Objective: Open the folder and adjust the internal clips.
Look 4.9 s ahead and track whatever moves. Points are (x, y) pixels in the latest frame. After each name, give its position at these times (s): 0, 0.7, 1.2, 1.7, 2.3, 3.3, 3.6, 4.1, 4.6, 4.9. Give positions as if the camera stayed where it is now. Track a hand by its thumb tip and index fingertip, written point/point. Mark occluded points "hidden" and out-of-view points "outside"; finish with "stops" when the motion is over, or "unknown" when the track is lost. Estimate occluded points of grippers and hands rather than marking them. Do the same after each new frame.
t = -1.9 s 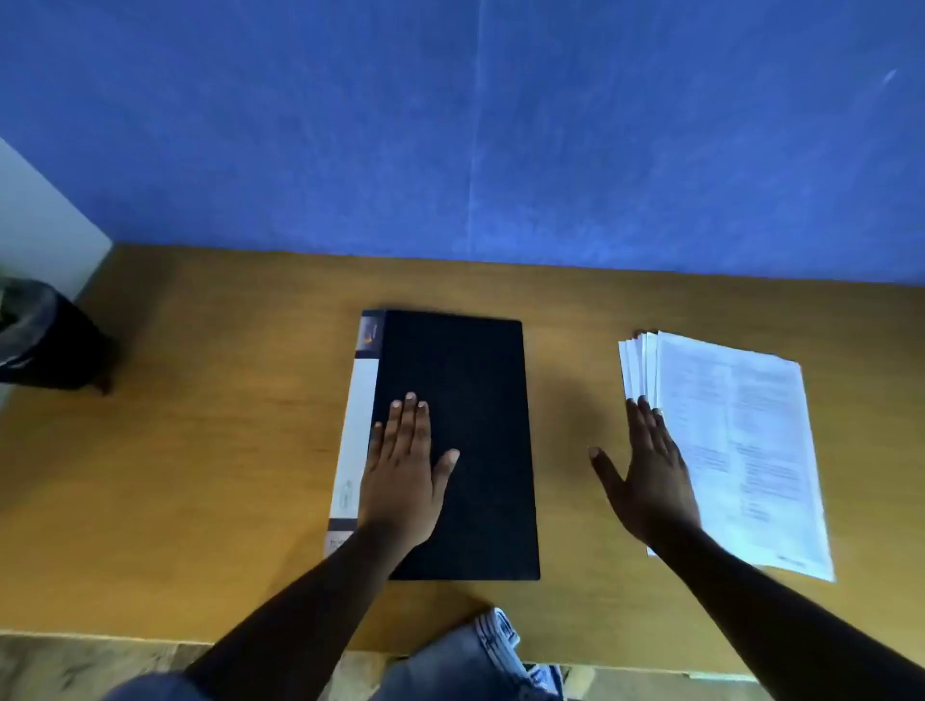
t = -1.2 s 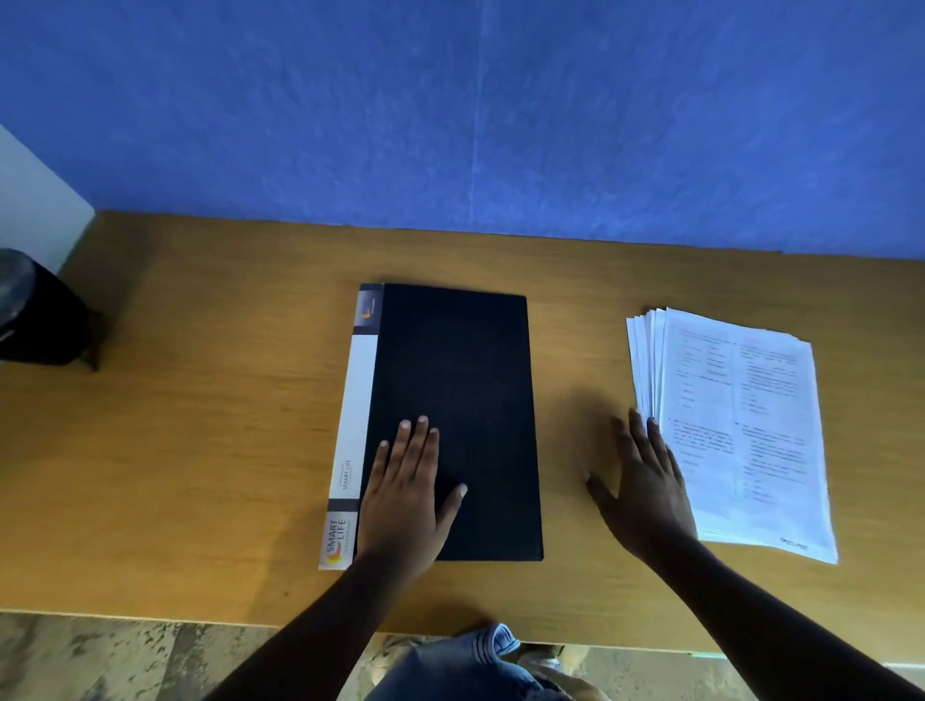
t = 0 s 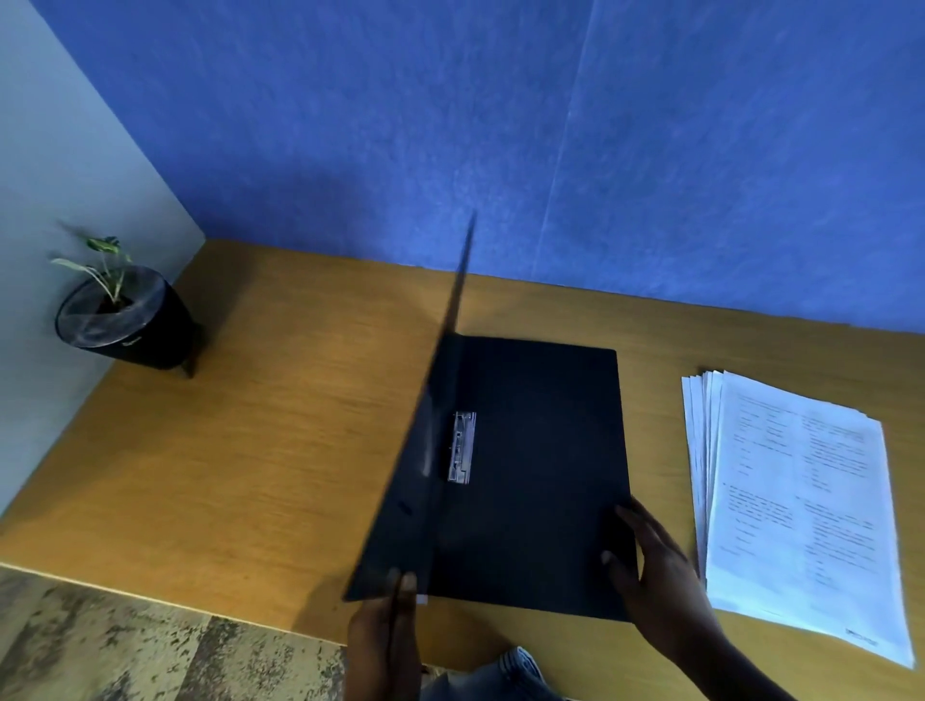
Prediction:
black clip folder: (499, 470) (434, 468) (437, 457) stops
left hand: (421, 565)/(431, 586) (371, 577)/(381, 608) (445, 468)/(449, 463) (448, 477)/(445, 473) (467, 483)/(443, 485) (448, 482)/(437, 482) (448, 483)/(439, 482) (456, 478)/(439, 481) (461, 480)/(439, 482) (454, 458)/(441, 456)
right hand: (606, 555)/(620, 504) (594, 560)/(608, 507) (593, 566)/(606, 499) (611, 576)/(609, 497) (634, 573)/(611, 494) (624, 580)/(608, 498) (622, 581)/(607, 498) (625, 580)/(609, 499) (620, 578)/(609, 497) (618, 581)/(608, 498)

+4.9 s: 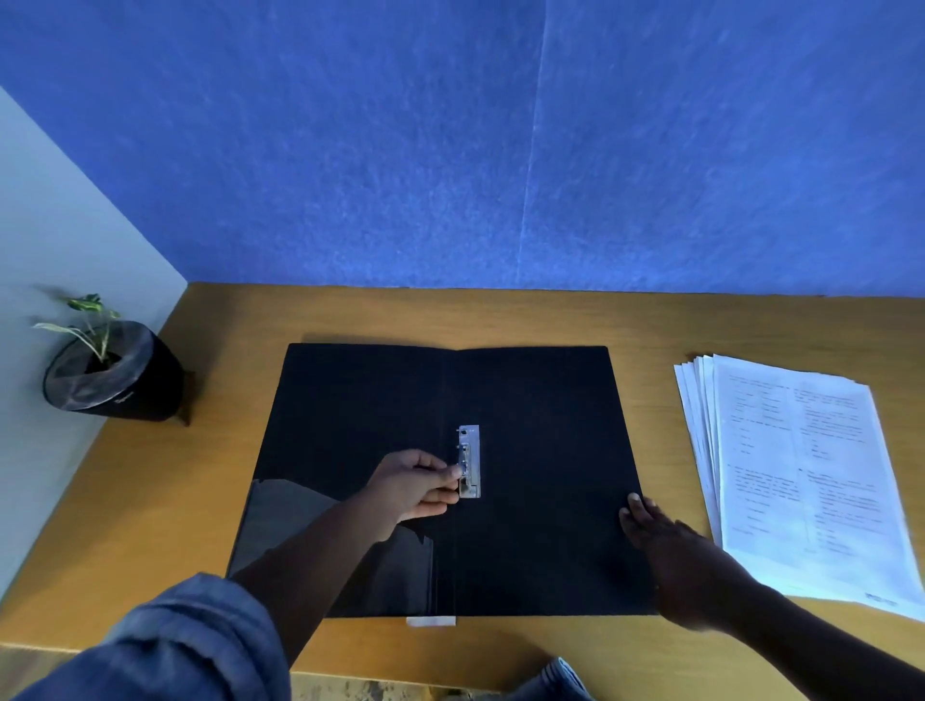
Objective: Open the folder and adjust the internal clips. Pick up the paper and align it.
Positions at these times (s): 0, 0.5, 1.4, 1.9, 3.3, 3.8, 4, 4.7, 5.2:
stack of printed papers: (798, 477) (798, 477) (798, 477) (796, 475) (747, 478) (621, 510) (604, 516) (614, 415) (642, 428)
left hand: (462, 475)/(450, 474) (462, 398)/(468, 420) (608, 444)/(607, 447) (763, 486)/(698, 462) (666, 468)/(682, 462) (566, 500)/(567, 497) (540, 522)/(542, 500) (551, 417)/(545, 398) (555, 328)/(516, 407)
right hand: (639, 577)/(618, 495) (628, 569)/(620, 493) (752, 530)/(764, 477) (851, 549)/(904, 519) (836, 535)/(807, 531) (683, 533)/(664, 520) (660, 520)/(643, 513) (672, 433)/(670, 413) (705, 413)/(697, 389)

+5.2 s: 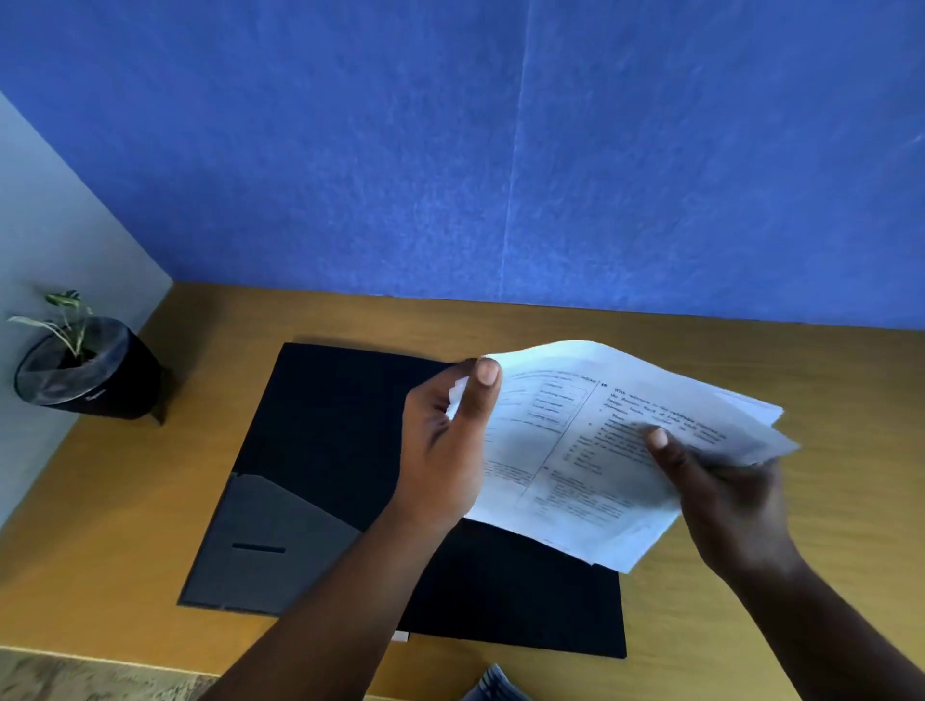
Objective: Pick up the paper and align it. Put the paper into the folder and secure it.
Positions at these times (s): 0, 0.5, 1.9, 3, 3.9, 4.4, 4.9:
stack of printed papers: (593, 448) (583, 461) (541, 515) (519, 481) stops
left hand: (496, 349)/(466, 423) (480, 383)/(514, 376) (464, 538)/(464, 541) (450, 504)/(432, 515) (592, 609)/(595, 572) (462, 419)/(461, 410) (446, 424)/(440, 412)
right hand: (655, 435)/(647, 412) (644, 459)/(640, 429) (587, 504)/(585, 490) (573, 468)/(580, 445) (592, 406)/(568, 374) (602, 457)/(600, 440) (592, 484)/(580, 458)

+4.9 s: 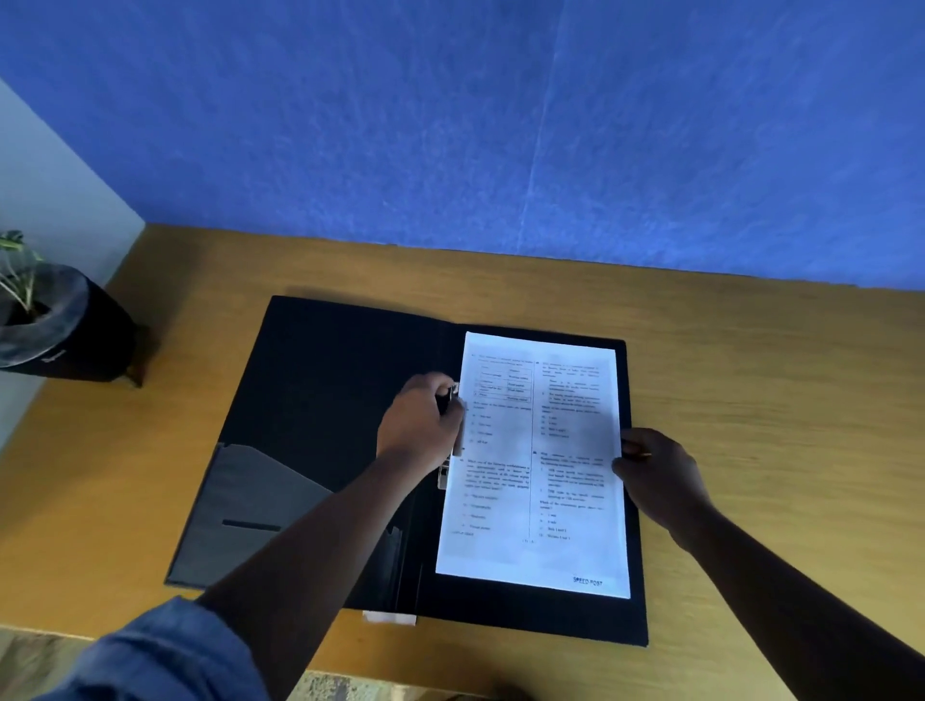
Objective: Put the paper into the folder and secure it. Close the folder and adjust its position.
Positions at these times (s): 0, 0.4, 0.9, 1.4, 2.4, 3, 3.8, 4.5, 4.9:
black clip folder: (419, 465) (419, 465) (419, 465) (419, 465) (419, 465) (419, 465) (419, 465) (422, 469) (424, 487)
left hand: (458, 395)/(451, 380) (439, 390)/(446, 387) (439, 405)/(445, 403) (457, 441)/(453, 441) (630, 578)/(625, 552) (445, 453)/(432, 472) (445, 477)/(406, 484) (218, 460)/(188, 454) (202, 442)/(207, 423)
right hand: (621, 465)/(607, 435) (624, 468)/(604, 439) (625, 468)/(610, 435) (635, 445)/(625, 429) (611, 373)/(618, 351) (619, 438)/(622, 408) (613, 454)/(624, 416) (571, 568)/(569, 546) (559, 526)/(552, 519)

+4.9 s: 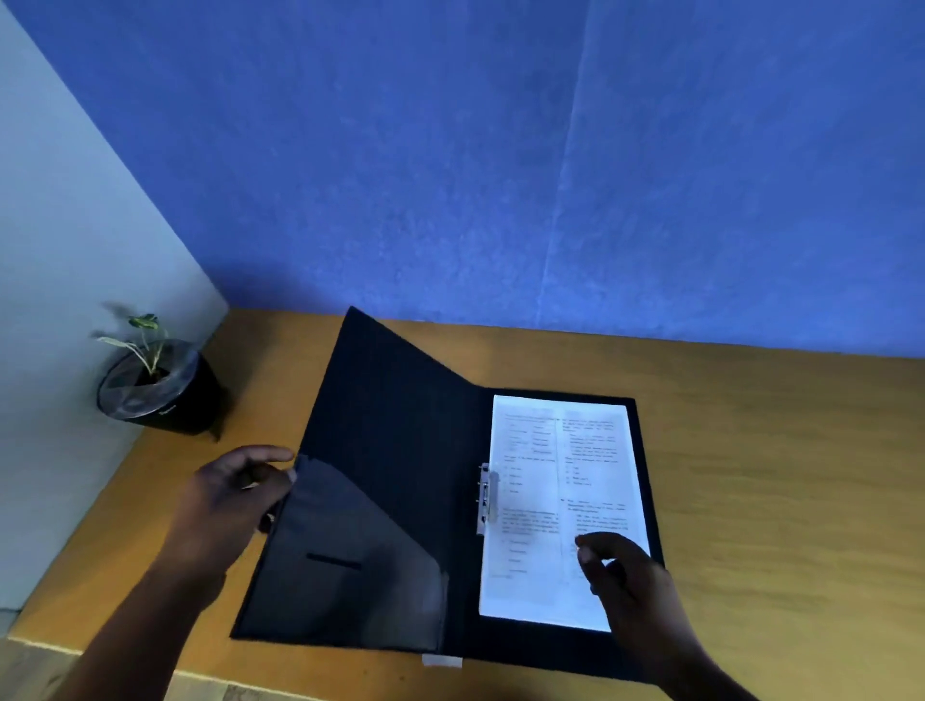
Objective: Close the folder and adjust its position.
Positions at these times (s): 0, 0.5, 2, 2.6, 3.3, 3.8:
black clip folder: (465, 513) (577, 524) (573, 511) (448, 442) (392, 434) (390, 429)
left hand: (292, 473)/(297, 457) (636, 503)/(626, 474) (513, 492)/(513, 496) (393, 443)/(377, 438) (346, 447)/(314, 420) (370, 536)/(346, 492)
right hand: (581, 556)/(575, 549) (645, 553)/(632, 508) (664, 525)/(646, 529) (542, 438)/(533, 428) (461, 445)/(474, 427) (415, 539)/(451, 469)

